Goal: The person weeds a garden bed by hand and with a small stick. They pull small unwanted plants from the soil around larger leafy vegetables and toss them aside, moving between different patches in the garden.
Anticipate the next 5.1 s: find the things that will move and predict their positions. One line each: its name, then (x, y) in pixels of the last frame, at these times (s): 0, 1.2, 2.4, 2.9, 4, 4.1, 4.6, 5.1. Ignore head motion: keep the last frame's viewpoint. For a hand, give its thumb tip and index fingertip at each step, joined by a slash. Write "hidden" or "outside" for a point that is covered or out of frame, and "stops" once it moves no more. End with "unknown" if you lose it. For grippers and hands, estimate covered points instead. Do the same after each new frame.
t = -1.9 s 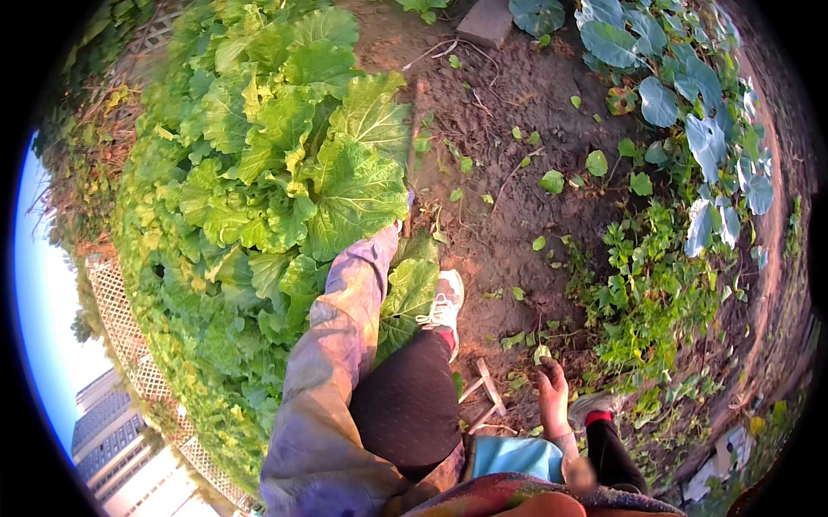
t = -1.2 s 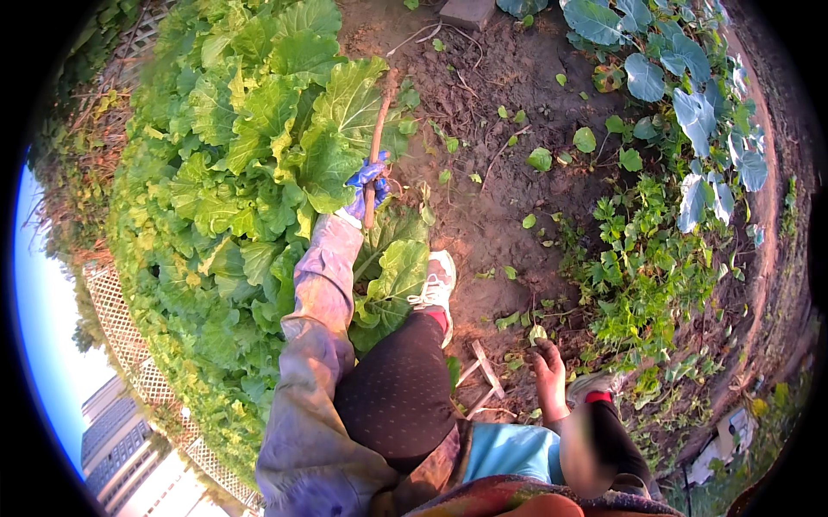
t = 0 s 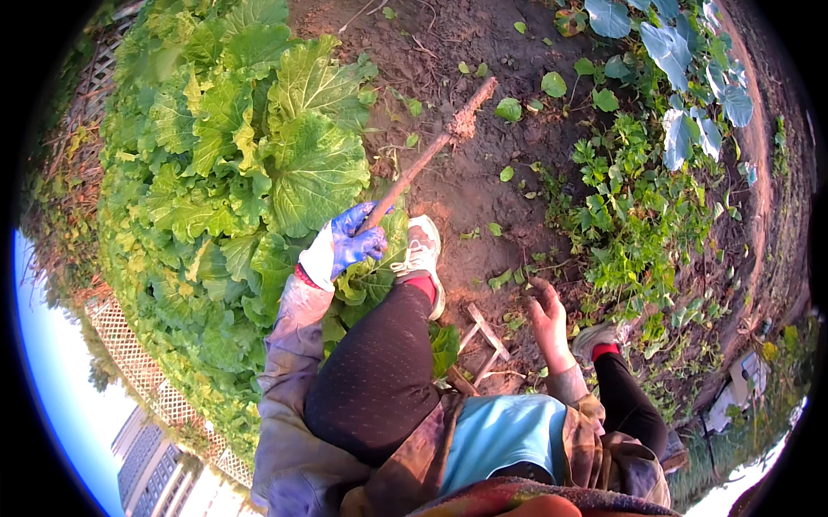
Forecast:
wooden stick: (424, 158) (426, 213) (404, 187) (405, 203) (412, 210) (444, 219) (426, 209) (425, 203)
left hand: (380, 234)/(386, 207) (412, 254)/(416, 219) (370, 131)/(377, 104) (384, 161)/(389, 134) (407, 215)/(421, 191) (427, 231)/(443, 207) (415, 244)/(436, 223) (423, 238)/(445, 216)
right hand: (529, 301)/(531, 282) (412, 199)/(401, 201) (506, 231)/(495, 223) (496, 220)/(487, 211) (422, 182)/(410, 198) (425, 177)/(406, 185) (400, 215)/(390, 222) (395, 234)/(395, 231)

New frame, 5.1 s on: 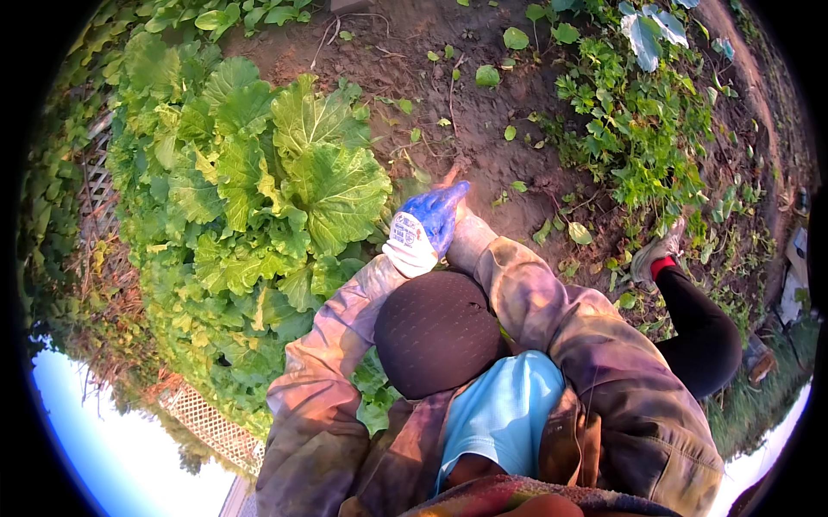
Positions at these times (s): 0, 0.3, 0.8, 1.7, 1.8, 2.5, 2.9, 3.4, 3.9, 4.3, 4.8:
wooden stick: (445, 185) (447, 187) (454, 186) hidden hidden hidden hidden hidden (472, 179) (465, 188) (457, 199)
left hand: (453, 213)/(464, 187) (466, 218)/(480, 194) (476, 214)/(491, 195) (470, 169)/(480, 149) (470, 159)/(480, 139) (475, 176)/(486, 159) (471, 165)/(483, 146) (483, 189)/(497, 172) (470, 177)/(480, 157) (485, 158)/(500, 137) (479, 170)/(488, 149)
right hand: (430, 222)/(429, 221) (436, 237)/(441, 218) (443, 221)/(436, 210) (436, 183)/(436, 180) (434, 180)/(434, 177) (437, 181)/(438, 177) (438, 177)/(439, 174) (437, 187)/(437, 182) (455, 187)/(455, 185) (443, 168)/(437, 169) (467, 186)/(460, 186)

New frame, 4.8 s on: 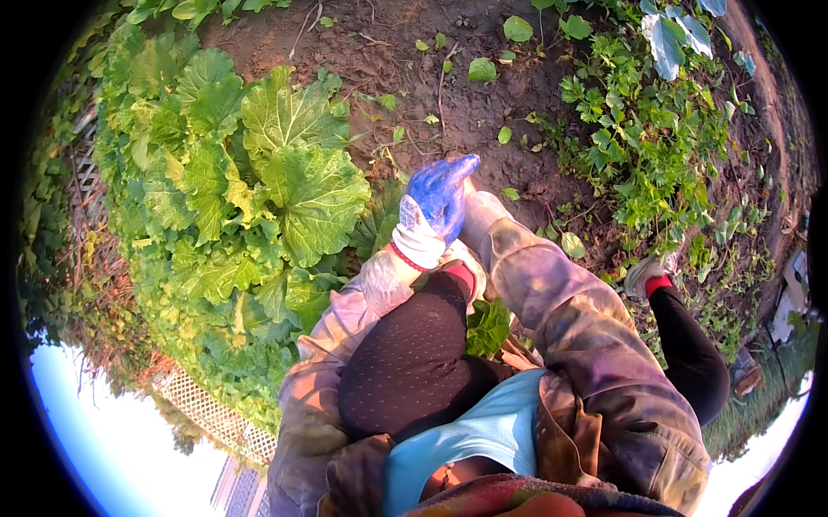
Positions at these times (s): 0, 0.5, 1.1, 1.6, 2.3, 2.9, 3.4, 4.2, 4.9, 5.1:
wooden stick: (440, 208) (432, 217) (478, 223) (461, 213) (408, 230) (405, 241) (415, 224) (411, 219) (420, 235) (413, 244)
left hand: (463, 185)/(475, 161) (375, 191)/(376, 165) (452, 273)/(454, 215) (465, 275)/(488, 266) (406, 257)/(401, 235) (382, 295)/(375, 268) (407, 268)/(404, 244) (395, 254)/(397, 237) (404, 302)/(398, 280) (398, 309)/(395, 285)
right hand: (453, 188)/(446, 187) (426, 189)/(423, 194) (477, 187)/(474, 192) (480, 195)/(455, 187) (439, 189)/(424, 203) (407, 217)/(401, 223) (420, 192)/(414, 200) (423, 189)/(414, 198) (417, 220)/(415, 222) (409, 230)/(403, 236)

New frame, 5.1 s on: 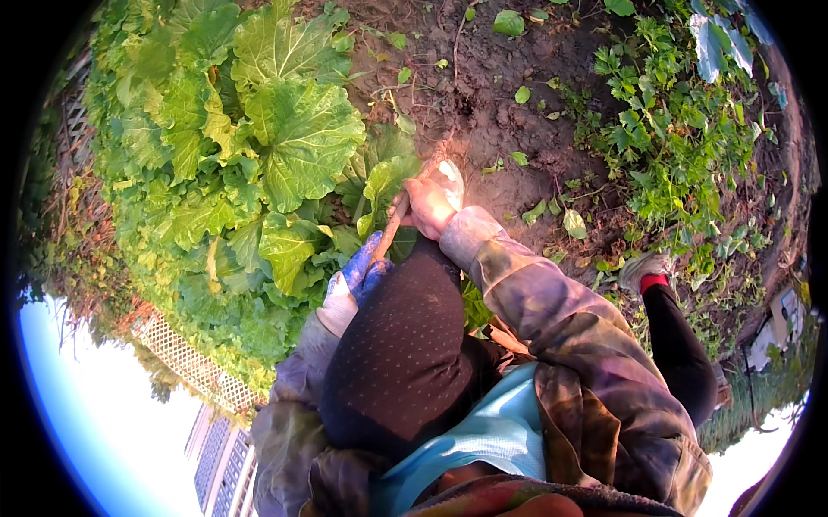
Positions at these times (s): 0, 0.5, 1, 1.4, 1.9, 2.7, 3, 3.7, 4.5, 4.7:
wooden stick: (408, 196) (420, 176) (429, 108) (436, 108) (409, 114) (406, 115) (405, 104) (406, 100) (422, 94) (420, 89)
seedling with round green leaves: (558, 207) (558, 207) (558, 207) (554, 197) (458, 153) (470, 157) (451, 138) (453, 129) stops
left hand: (383, 267)/(383, 240) (394, 241)/(391, 212) (392, 201)/(386, 165) (399, 199)/(397, 162) (380, 207)/(376, 175) (382, 202)/(377, 171) (383, 193)/(377, 163) (390, 179)/(384, 153) (405, 177)/(396, 150) (401, 179)/(393, 152)
right hand: (406, 181)/(398, 186) (421, 157)/(414, 166) (552, 174)/(572, 152) (554, 168)/(569, 146) (465, 120)/(454, 126) (472, 127)/(451, 115) (470, 124)/(466, 115) (489, 127)/(486, 100) (485, 101)/(477, 80) (489, 134)/(486, 113)

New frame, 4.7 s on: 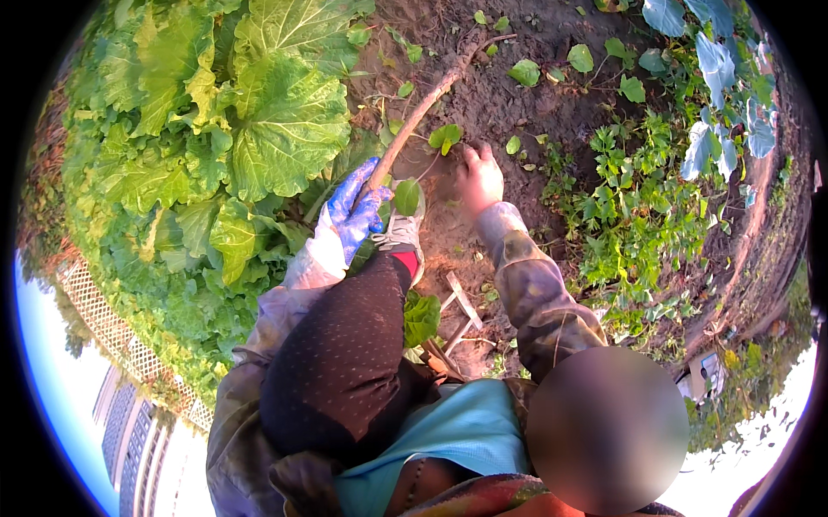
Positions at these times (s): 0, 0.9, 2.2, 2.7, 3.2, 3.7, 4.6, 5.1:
wooden stick: (422, 110) (422, 115) (417, 114) (392, 157) (370, 162) (385, 158) (299, 36) (373, 47)
seedling with thin reddish stem: hidden hidden (521, 293) (526, 283) (521, 272) (527, 283) (496, 274) (500, 260)
left hand: (375, 196)/(373, 164) (373, 200)/(374, 167) (417, 244)/(422, 222) (429, 248)/(433, 225) (416, 245)/(419, 217) (420, 244)/(423, 218) (280, 113)/(272, 86) (335, 94)/(338, 62)
right hand: (464, 167)/(467, 146) (509, 286)/(511, 276) (535, 291)/(543, 296) (536, 288)/(542, 291) (539, 276)/(534, 274) (540, 287)/(538, 283) (502, 271)/(502, 265) (513, 266)/(514, 258)

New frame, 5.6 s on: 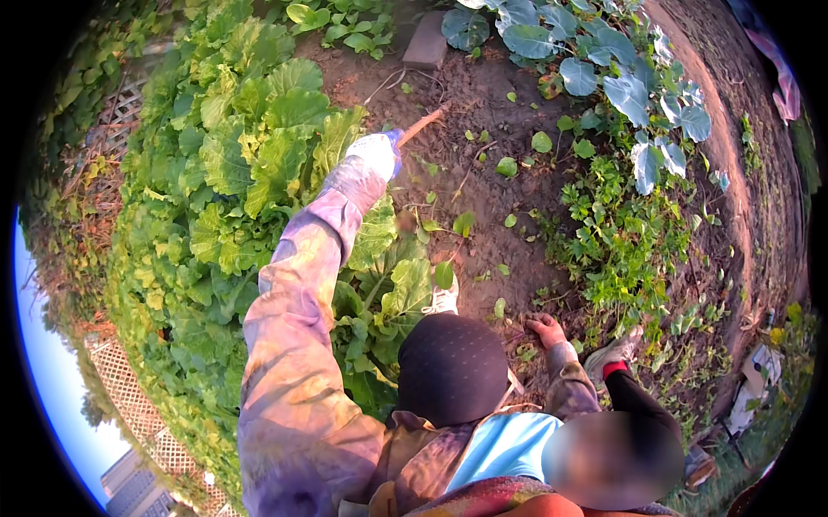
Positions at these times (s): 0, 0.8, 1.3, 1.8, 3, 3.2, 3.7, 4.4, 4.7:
wooden stick: (414, 131) (435, 93) (435, 95) (435, 96) (425, 86) (459, 94) (445, 97) (464, 80) (438, 100)
seedling with thin reddish stem: (515, 322) (505, 314) (497, 298) (504, 295) (497, 288) (494, 290) (513, 283) (502, 288) (509, 294)
left hand: (395, 149)/(398, 138) (423, 89)/(420, 88) (451, 92)/(448, 91) (424, 94)/(419, 93) (415, 87)/(418, 82) (463, 95)/(440, 87) (435, 99)/(434, 95) (459, 60)/(460, 55) (424, 101)/(425, 98)
right hand: (528, 322)/(528, 316) (516, 310)/(516, 306) (504, 288)/(504, 285) (511, 285)/(510, 282) (512, 276)/(511, 272) (508, 279)/(507, 275) (527, 273)/(527, 266) (515, 272)/(516, 268) (522, 283)/(522, 278)

